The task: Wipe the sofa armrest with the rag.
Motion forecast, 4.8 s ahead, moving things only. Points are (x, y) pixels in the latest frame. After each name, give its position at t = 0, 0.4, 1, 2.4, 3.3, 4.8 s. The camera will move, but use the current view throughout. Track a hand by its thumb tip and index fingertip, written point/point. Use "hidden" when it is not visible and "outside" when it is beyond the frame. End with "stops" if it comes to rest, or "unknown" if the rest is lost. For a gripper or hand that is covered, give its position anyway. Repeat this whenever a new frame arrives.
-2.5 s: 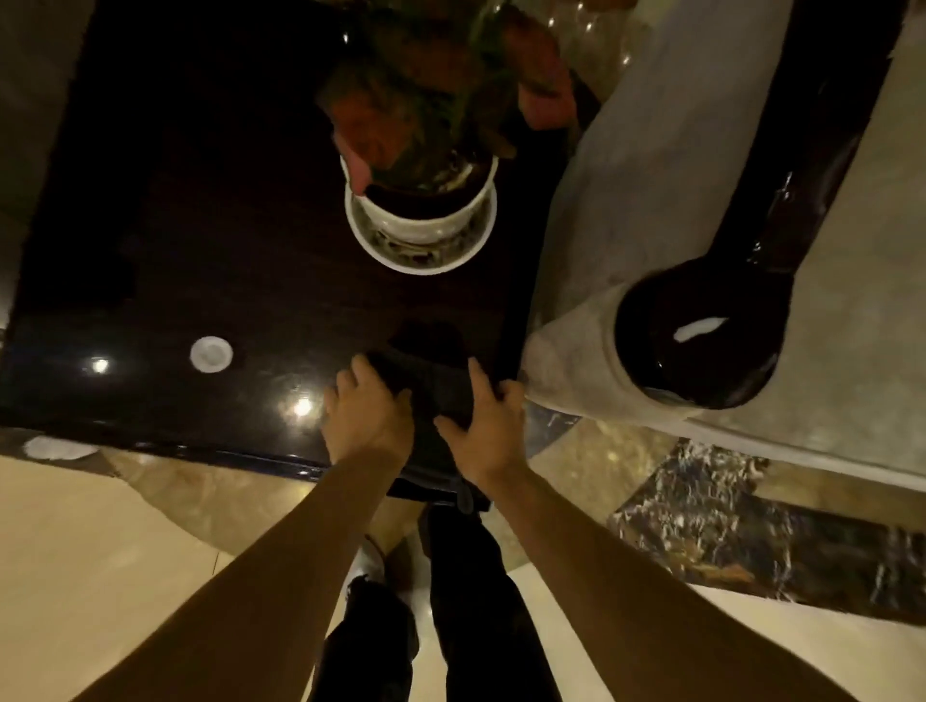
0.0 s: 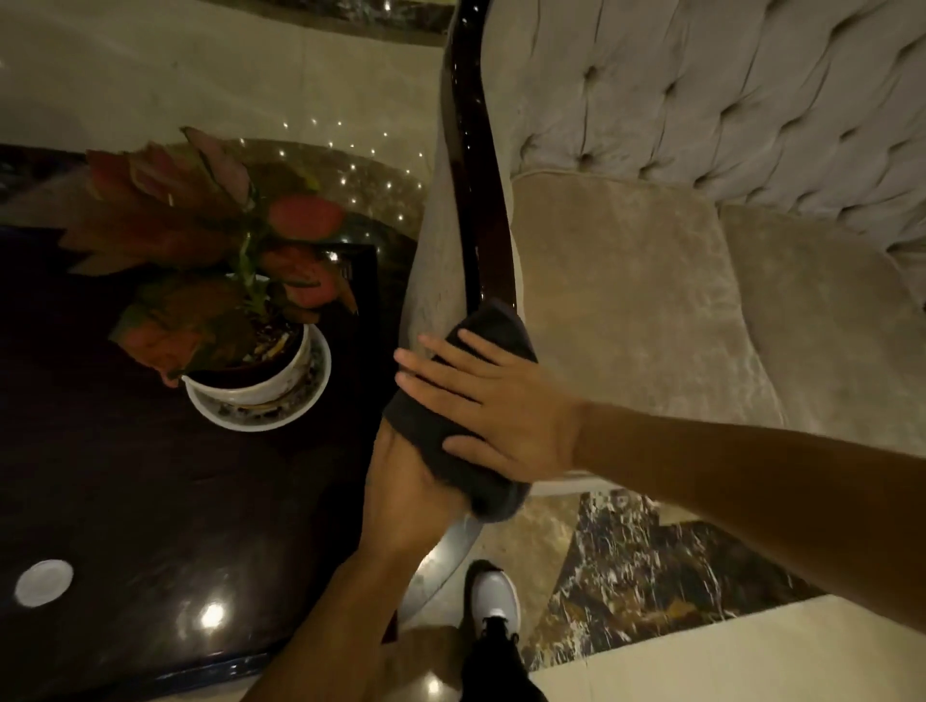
dark gray rag: (463, 410) (480, 231) outside outside outside outside
right hand: (444, 433)/(407, 371) (460, 240)/(449, 235) outside outside outside outside

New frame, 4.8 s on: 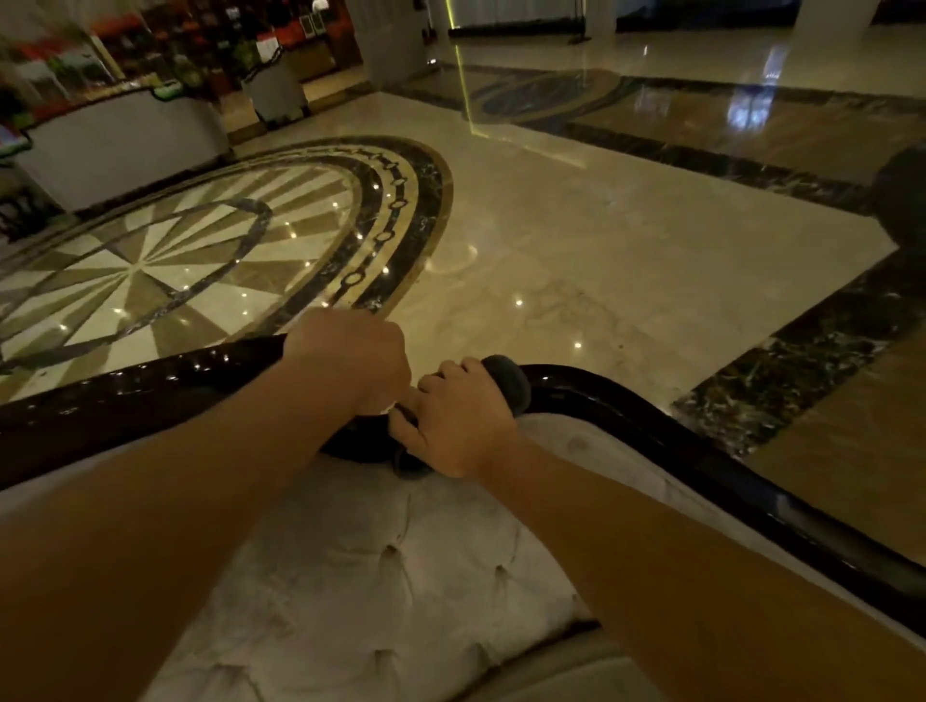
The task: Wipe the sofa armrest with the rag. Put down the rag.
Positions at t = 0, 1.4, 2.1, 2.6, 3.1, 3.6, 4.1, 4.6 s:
dark gray rag: (466, 405) outside outside outside outside hidden hidden hidden
left hand: (382, 352)/(366, 363) outside outside outside outside unknown
right hand: (392, 406)/(416, 407) outside outside outside outside unknown

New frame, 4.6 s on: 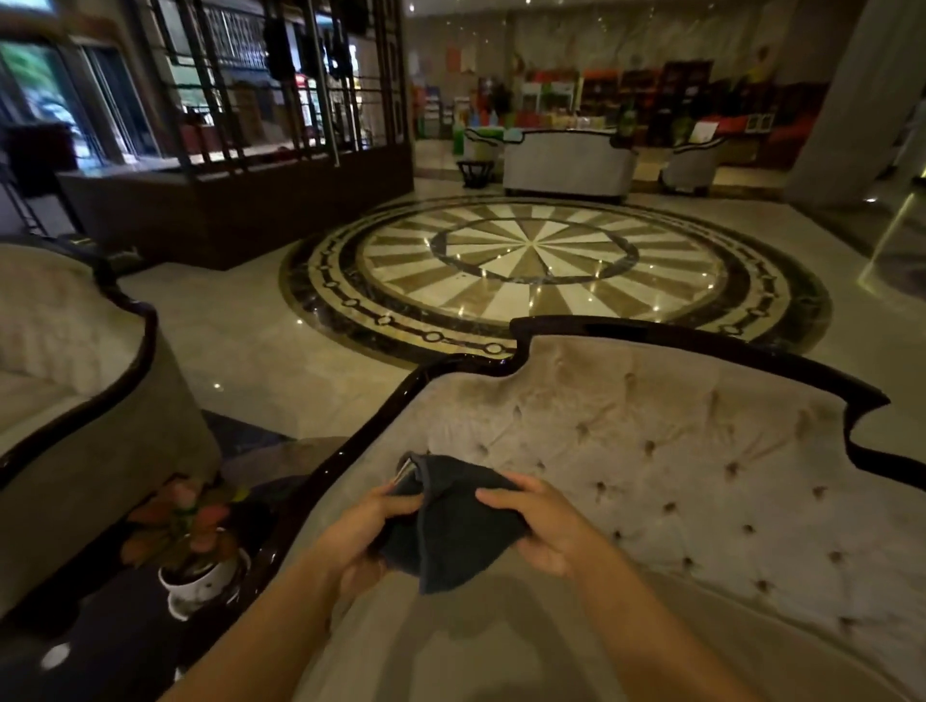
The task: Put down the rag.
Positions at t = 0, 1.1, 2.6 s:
dark gray rag: (449, 521) (287, 443) outside
left hand: (434, 499)/(442, 484) (237, 403)/(266, 414) outside
right hand: (471, 500)/(465, 487) (293, 398)/(315, 388) (31, 538)/(52, 504)

